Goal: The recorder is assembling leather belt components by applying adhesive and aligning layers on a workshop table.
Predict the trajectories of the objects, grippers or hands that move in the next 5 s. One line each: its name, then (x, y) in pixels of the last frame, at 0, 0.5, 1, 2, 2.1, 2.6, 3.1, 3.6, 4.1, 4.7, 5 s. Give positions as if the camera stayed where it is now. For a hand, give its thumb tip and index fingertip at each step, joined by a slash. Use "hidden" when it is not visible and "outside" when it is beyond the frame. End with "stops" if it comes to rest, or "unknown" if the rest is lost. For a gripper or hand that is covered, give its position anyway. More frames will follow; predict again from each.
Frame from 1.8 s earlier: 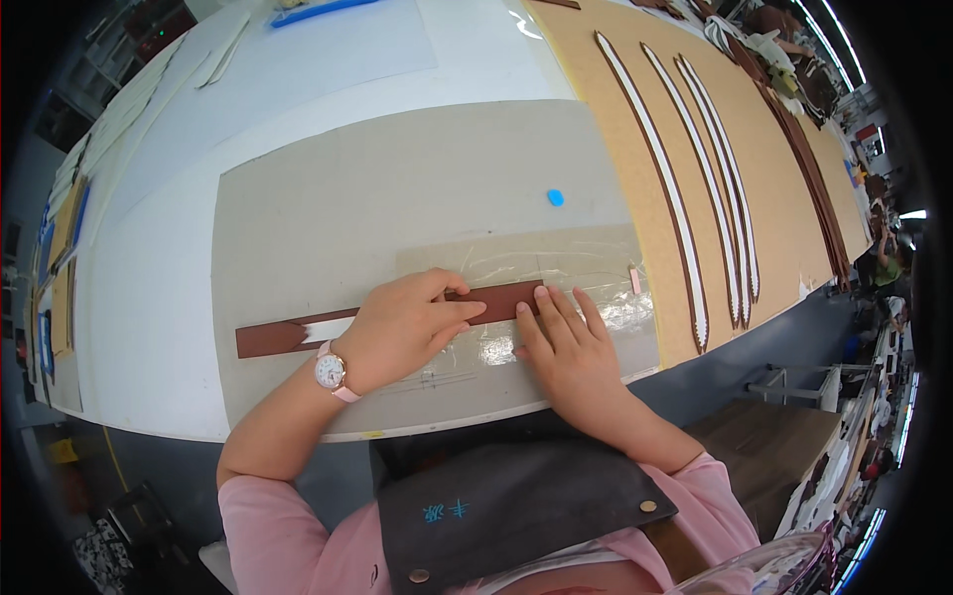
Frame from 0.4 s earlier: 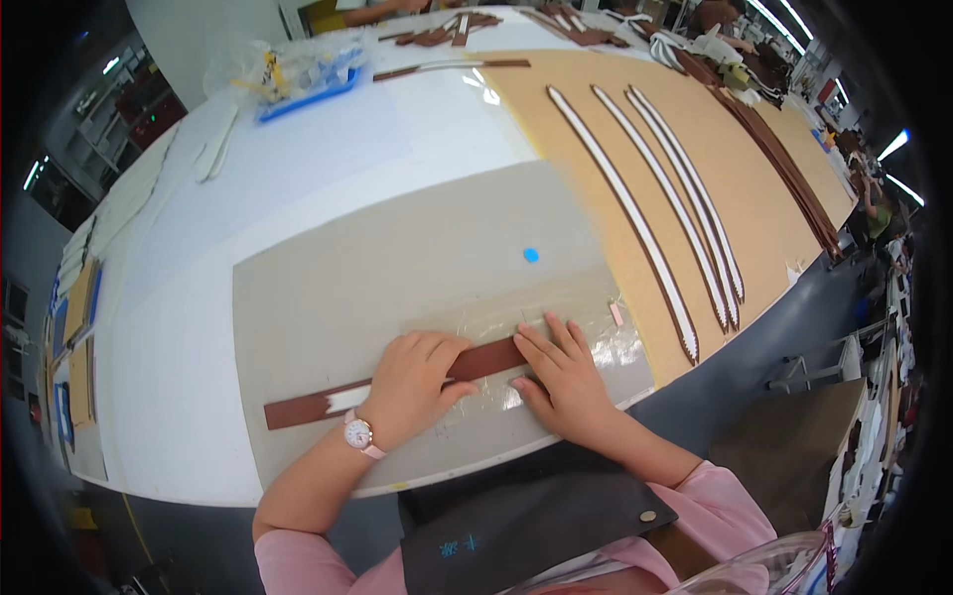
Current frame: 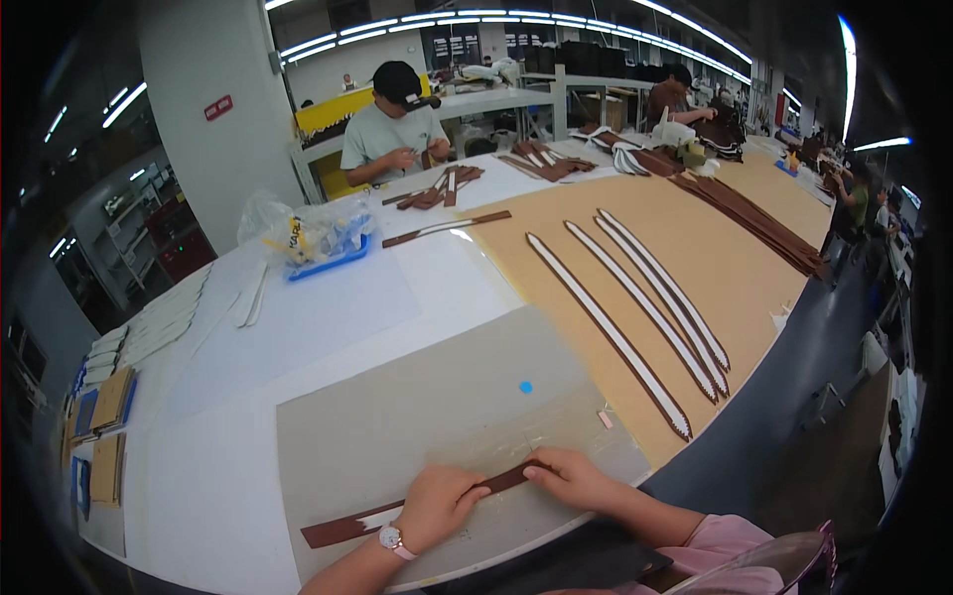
short brown leather strap with white center: (417, 507) (411, 508) (406, 511) (319, 515) (325, 509) (367, 509) (400, 511) stops
right hand: (523, 477)/(524, 473) (505, 486)/(510, 490) (495, 493)/(511, 489) (494, 494)/(511, 488) (491, 496)/(508, 488) (497, 493)/(511, 487) (489, 499)/(508, 493) (493, 495)/(506, 489) (498, 498)/(515, 491) (498, 498)/(510, 492) (494, 497)/(507, 493)

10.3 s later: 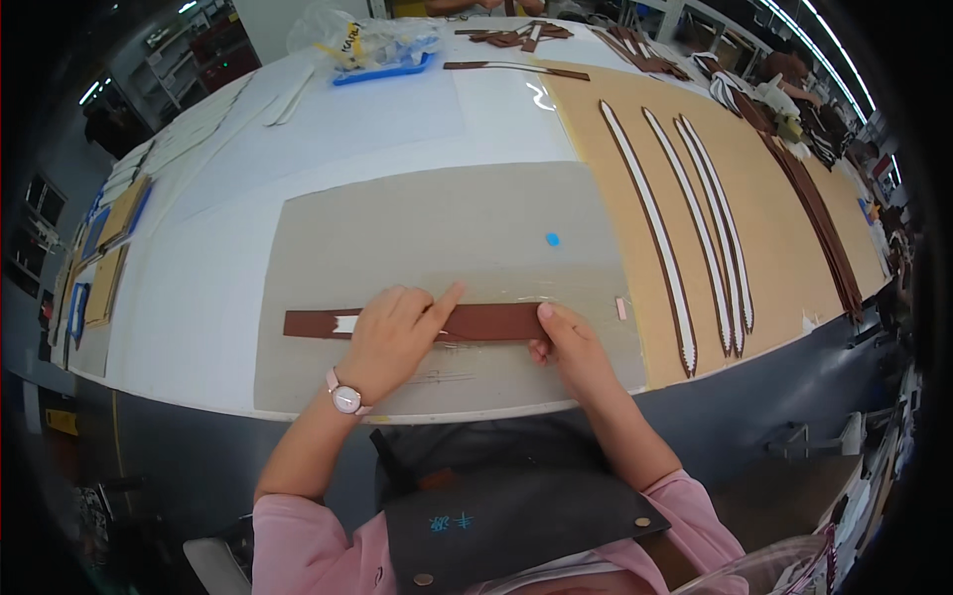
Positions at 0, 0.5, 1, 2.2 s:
left hand: (431, 331)/(460, 286) (466, 359)/(465, 294) (451, 328)/(451, 303) (423, 311)/(414, 310)
right hand: (541, 302)/(536, 338) (540, 314)/(537, 346) (571, 321)/(569, 346) (532, 407)/(532, 383)

